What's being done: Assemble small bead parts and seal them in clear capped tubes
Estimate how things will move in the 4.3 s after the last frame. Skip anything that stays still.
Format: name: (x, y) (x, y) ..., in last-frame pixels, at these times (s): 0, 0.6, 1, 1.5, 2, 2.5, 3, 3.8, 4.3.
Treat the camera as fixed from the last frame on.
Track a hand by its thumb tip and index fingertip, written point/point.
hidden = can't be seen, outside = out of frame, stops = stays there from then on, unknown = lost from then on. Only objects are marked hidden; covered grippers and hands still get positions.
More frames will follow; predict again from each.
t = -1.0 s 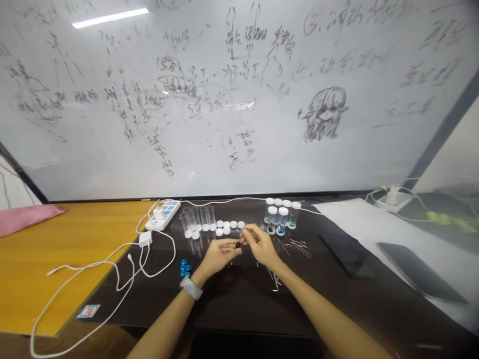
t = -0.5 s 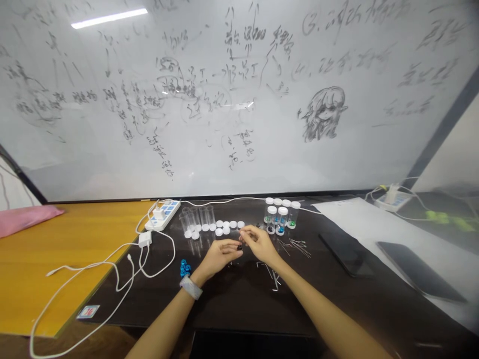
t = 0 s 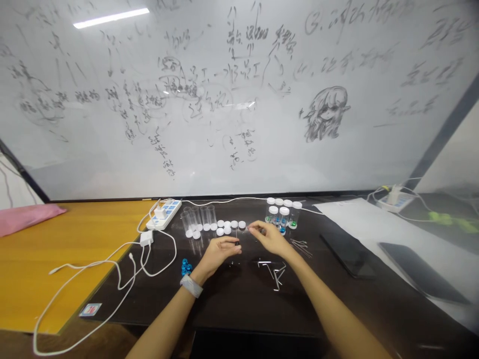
small silver hex key: (264, 262) (264, 262) (263, 263) (241, 244) (241, 243) (241, 243) (241, 243) (253, 250) (238, 262)
right hand: (250, 231)/(247, 232) (265, 259)/(263, 261) (260, 254)/(258, 258) (240, 240)/(238, 242) (239, 241)/(237, 246) (240, 242)/(238, 248) (240, 240)/(236, 245) (257, 252)/(255, 255) (245, 257)/(243, 255)

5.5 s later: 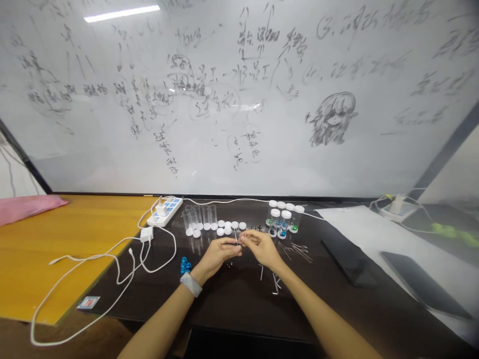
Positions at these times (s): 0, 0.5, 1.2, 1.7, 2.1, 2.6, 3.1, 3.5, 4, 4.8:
right hand: (241, 239)/(240, 238) (240, 240)/(238, 243) (246, 249)/(235, 237) (244, 241)/(242, 246) (244, 241)/(238, 242) (243, 242)/(239, 245) (242, 242)/(242, 246) stops

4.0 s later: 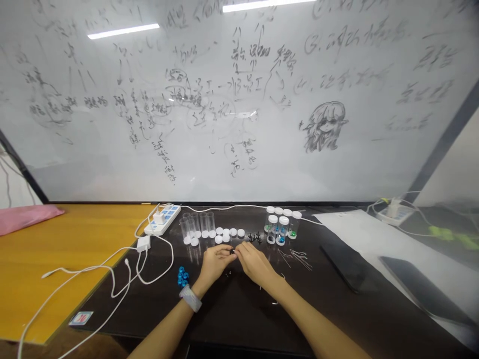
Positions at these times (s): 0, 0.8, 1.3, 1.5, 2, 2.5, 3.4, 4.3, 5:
small silver hex key: hidden hidden hidden hidden hidden hidden hidden (248, 287) (242, 270)
right hand: (238, 252)/(237, 256) (239, 251)/(239, 257) (240, 252)/(239, 255) (239, 251)/(239, 256) (240, 252)/(238, 256) (240, 252)/(238, 255) (238, 249)/(243, 261) (239, 254)/(234, 255) (243, 266)/(240, 269)

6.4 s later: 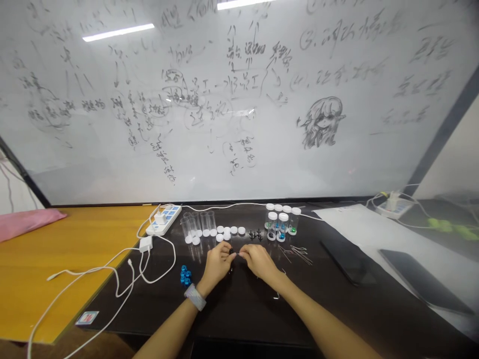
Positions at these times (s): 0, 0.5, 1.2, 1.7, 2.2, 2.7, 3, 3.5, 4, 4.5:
small black bead with metal pin: (232, 251) (227, 242) (232, 244) stops
small black fitting: hidden (259, 236) (239, 244) stops
left hand: (236, 254)/(232, 250) (234, 244)/(229, 241) (235, 247)/(232, 241) stops
right hand: (242, 253)/(240, 257) (258, 239)/(260, 234) (240, 243)/(242, 244) (238, 249)/(241, 245) (240, 245)/(240, 243) (240, 244)/(241, 242) (240, 243)/(238, 242) (244, 238)/(244, 251) (242, 243)/(245, 257) (244, 243)/(244, 252)

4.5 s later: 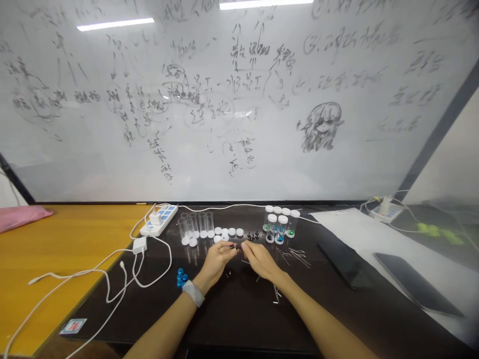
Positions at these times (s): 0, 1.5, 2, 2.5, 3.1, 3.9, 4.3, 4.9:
right hand: (243, 245)/(243, 254) (243, 248)/(240, 246) (243, 249)/(240, 245) (244, 248)/(240, 246) (243, 250)/(241, 247) (244, 248)/(240, 246) (243, 250)/(240, 243) (244, 247)/(240, 247)

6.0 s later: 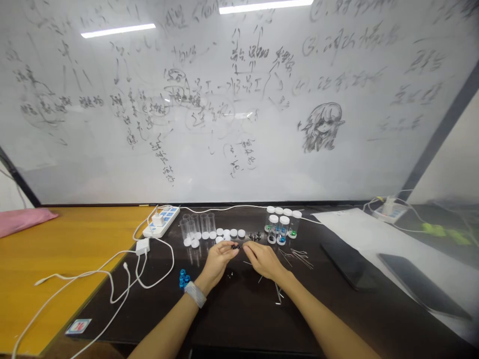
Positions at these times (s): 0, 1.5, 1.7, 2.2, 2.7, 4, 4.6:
small black bead with metal pin: (234, 246) (234, 247) (235, 247) (235, 248) (243, 260) (235, 244) (237, 246)
left hand: (238, 251)/(234, 244) (239, 252)/(235, 245) (238, 252)/(235, 245) (239, 253)/(238, 246) (244, 266)/(248, 261) (236, 252)/(232, 240) (238, 255)/(237, 243)
right hand: (246, 249)/(242, 248) (244, 251)/(241, 247) (244, 252)/(241, 250) (243, 252)/(240, 254) (244, 249)/(241, 255) (251, 235)/(251, 237) (246, 242)/(247, 238)

